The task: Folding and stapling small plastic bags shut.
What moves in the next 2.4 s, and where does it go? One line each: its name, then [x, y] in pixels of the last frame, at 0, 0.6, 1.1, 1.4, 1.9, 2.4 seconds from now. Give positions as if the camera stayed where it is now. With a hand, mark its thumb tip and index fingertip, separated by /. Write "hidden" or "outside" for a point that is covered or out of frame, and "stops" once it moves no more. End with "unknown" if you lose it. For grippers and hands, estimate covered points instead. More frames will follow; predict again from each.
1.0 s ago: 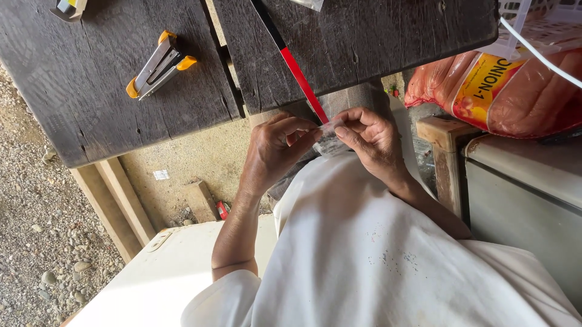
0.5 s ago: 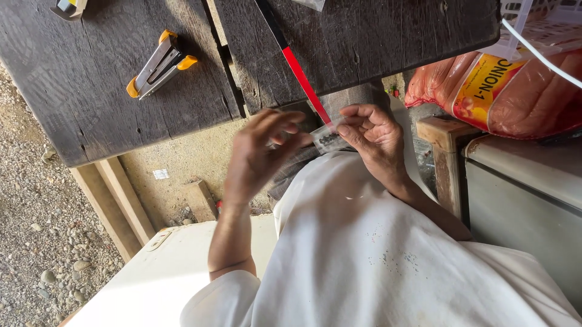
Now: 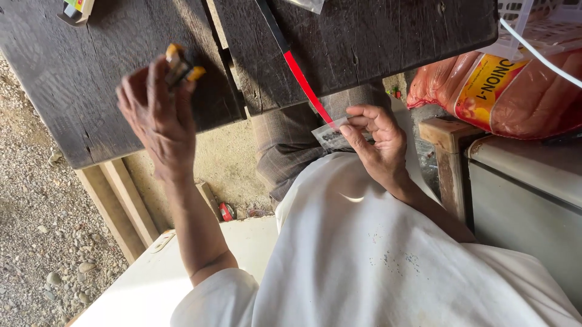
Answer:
orange and metal stapler: [179, 67] [301, 137] [309, 138] stops
long red and black strip: [291, 60] [294, 67] [283, 76] [289, 74] [277, 83] [277, 86]
left hand: [193, 84]/[165, 60] [307, 151]/[300, 130] [318, 150]/[311, 123] [323, 149]/[317, 121] [322, 150]/[319, 122] [318, 148]/[318, 122]
right hand: [345, 130]/[351, 113] [347, 135]/[354, 119] [342, 141]/[348, 127] stops

